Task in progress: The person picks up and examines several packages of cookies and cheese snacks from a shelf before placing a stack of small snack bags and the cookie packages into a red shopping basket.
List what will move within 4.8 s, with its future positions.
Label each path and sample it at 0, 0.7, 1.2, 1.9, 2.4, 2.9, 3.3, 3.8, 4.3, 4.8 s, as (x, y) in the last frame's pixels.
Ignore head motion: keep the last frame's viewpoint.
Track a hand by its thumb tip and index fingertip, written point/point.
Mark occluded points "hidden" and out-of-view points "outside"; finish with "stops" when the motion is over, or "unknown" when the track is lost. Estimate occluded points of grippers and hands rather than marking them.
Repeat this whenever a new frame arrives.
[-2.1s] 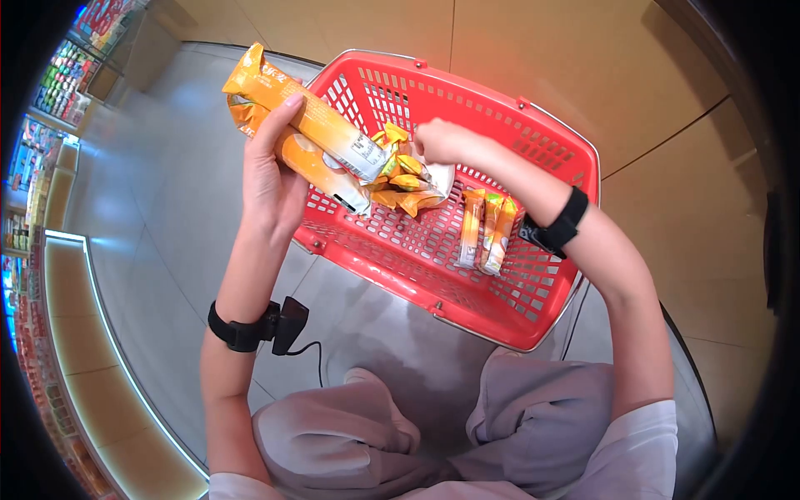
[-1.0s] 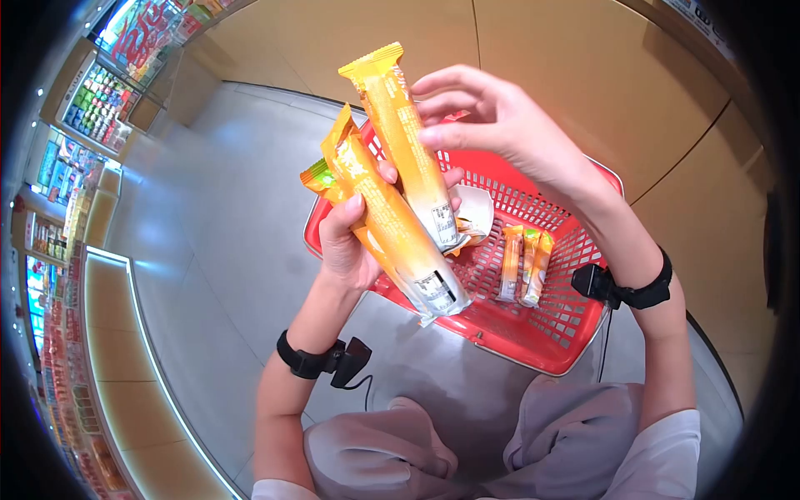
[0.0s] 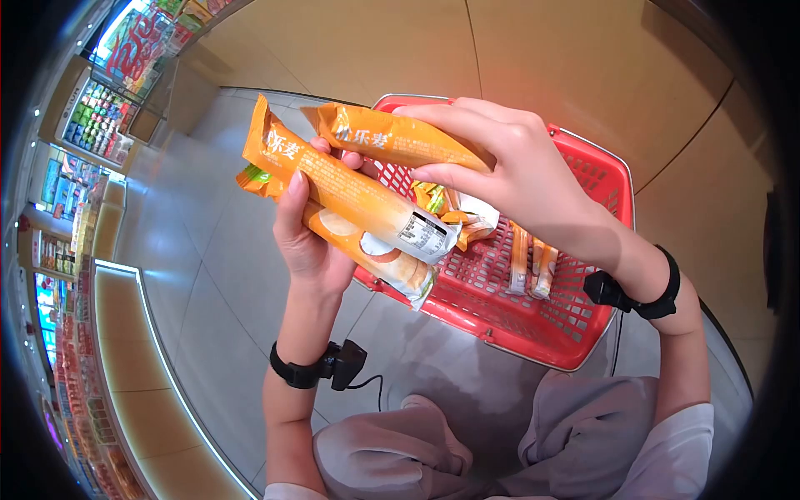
bunch of orange cookie packs: (350, 210) (348, 215) (353, 214) (352, 216) (346, 194) (338, 222) (338, 228) (338, 229) (341, 222) (342, 221)
orange coconut cookie pack: (402, 140) (399, 146) (423, 156) (426, 157) (426, 140) (420, 183) stops
left hand: (282, 179)/(318, 140) (279, 183)/(313, 137) (285, 165)/(320, 140) (284, 167)/(324, 142) (272, 158)/(312, 122) (262, 203)/(308, 162) (263, 212)/(308, 168) (267, 217)/(304, 175) (278, 204)/(308, 169) (282, 199)/(313, 165)
right hand: (425, 172)/(413, 122) (435, 173)/(409, 114) (437, 138)/(423, 158) (445, 133)/(429, 156) (458, 126)/(425, 126) (469, 109)/(401, 170) (430, 192)/(397, 186) (448, 203)/(422, 175) (449, 192)/(434, 169) (450, 190)/(438, 168)

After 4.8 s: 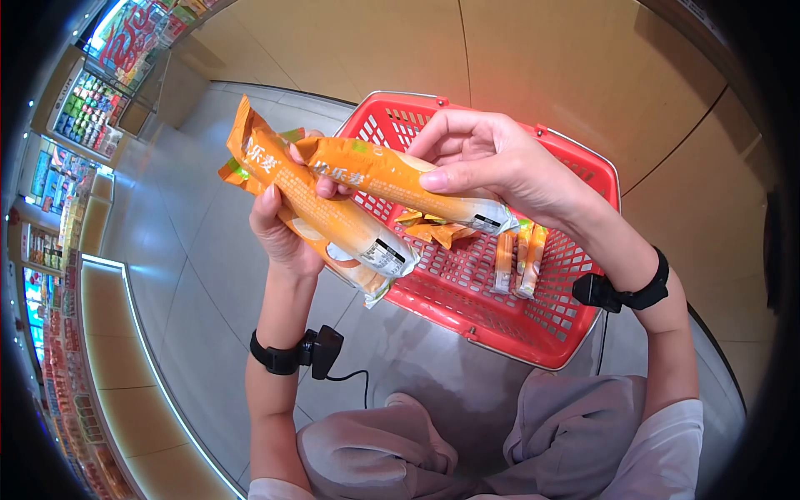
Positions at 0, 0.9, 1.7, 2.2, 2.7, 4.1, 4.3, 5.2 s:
bunch of orange cookie packs: (321, 212) (310, 219) (304, 234) (311, 216) (318, 208) (298, 188) (296, 189) (366, 187)
orange coconut cookie pack: (400, 181) (393, 187) (387, 201) (393, 189) (400, 176) (298, 144) (291, 144) hidden
orange coconut cookie pack: hidden hidden hidden hidden hidden hidden (436, 195) (442, 137)
left hand: (262, 189)/(294, 157) (239, 206)/(287, 158) (236, 230)/(290, 166) (246, 199)/(287, 149) (245, 179)/(282, 146) (246, 157)/(271, 130) (247, 155)/(278, 131) (362, 145)/(376, 133)
right hand: (429, 183)/(418, 162) (423, 199)/(389, 127) (429, 222)/(410, 173) (425, 199)/(414, 173) (426, 176)/(412, 161) (436, 192)/(430, 183) (457, 221)/(437, 204) (426, 69)/(398, 104)

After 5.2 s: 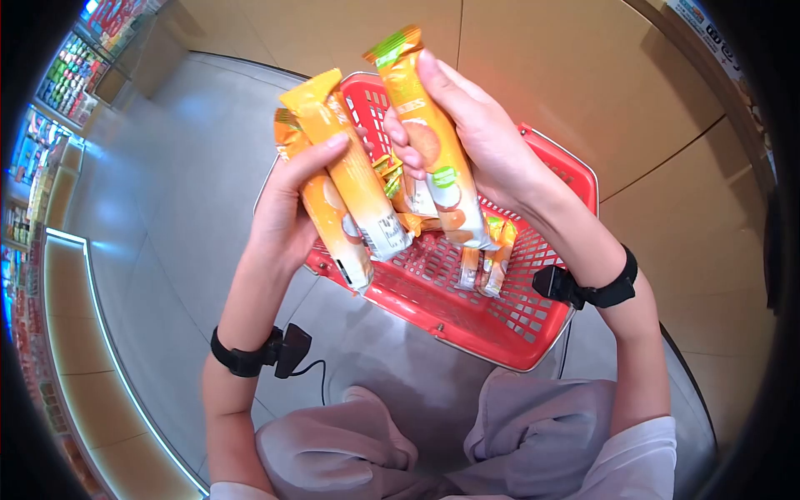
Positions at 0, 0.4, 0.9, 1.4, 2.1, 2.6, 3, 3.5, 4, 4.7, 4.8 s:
bunch of orange cookie packs: (340, 185) (339, 172) (328, 174) (332, 184) (333, 172) (339, 174) (341, 211) (273, 178) (258, 173) (263, 182) (261, 182)
orange coconut cookie pack: (432, 140) (409, 141) (396, 131) (392, 141) (417, 165) (402, 139) (342, 142) (257, 141) (250, 141) (260, 149) (258, 150)
orange coconut cookie pack: hidden hidden hidden hidden hidden hidden hidden (416, 225) (426, 184) (442, 223) (437, 221)
left hand: (340, 139)/(356, 125) (322, 117)/(339, 108) (286, 115)/(312, 100) (271, 117)/(306, 100) (293, 117)/(319, 105) (301, 113)/(330, 104) (325, 113)/(342, 111) (202, 132)/(253, 105) (191, 133)/(241, 108) (202, 133)/(259, 113) (202, 134)/(257, 115)
right hand: (427, 62)/(387, 97) (383, 147)/(383, 83) (401, 173)/(370, 73) (401, 190)/(374, 107) (412, 131)/(384, 147) (410, 124)/(390, 122) (336, 168)/(355, 116) (431, 250)/(413, 220) (431, 109)/(399, 126) (411, 206)/(404, 192) (412, 199)/(400, 183)

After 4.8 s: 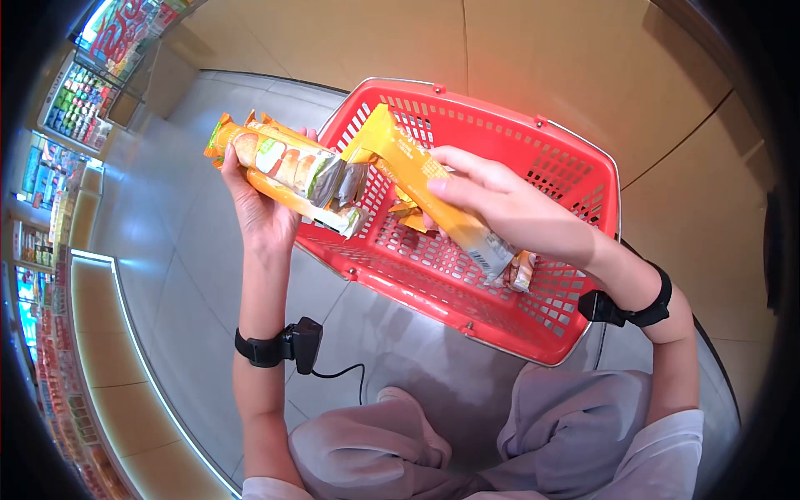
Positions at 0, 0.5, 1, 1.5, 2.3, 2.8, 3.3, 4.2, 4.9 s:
orange coconut cookie pack: (431, 194) (423, 205) (420, 214) (441, 212) (519, 252) (494, 268) stops
orange coconut cookie pack: hidden hidden hidden hidden hidden (432, 222) (434, 182) (433, 220) (408, 210)
right hand: (425, 191)/(415, 179) (436, 227)/(410, 180) (428, 209)/(407, 193) (438, 181)/(408, 183) (507, 229)/(515, 226) (434, 245)/(436, 210) (430, 186)/(437, 168) (424, 199)/(403, 196) (413, 257)/(391, 180)

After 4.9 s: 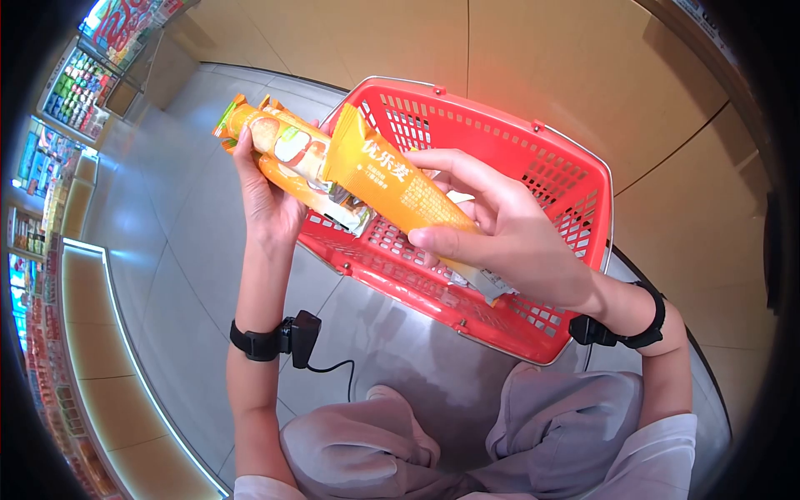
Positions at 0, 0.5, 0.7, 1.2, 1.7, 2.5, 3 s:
orange coconut cookie pack: (415, 200) (414, 204) (414, 205) (419, 216) (433, 228) (478, 249) (478, 249)
right hand: (422, 242)/(401, 170) (439, 202)/(399, 172) (433, 212)/(408, 177) (445, 200)/(406, 195) (450, 216)/(418, 188) (451, 215)/(452, 196) (427, 190)/(431, 172)

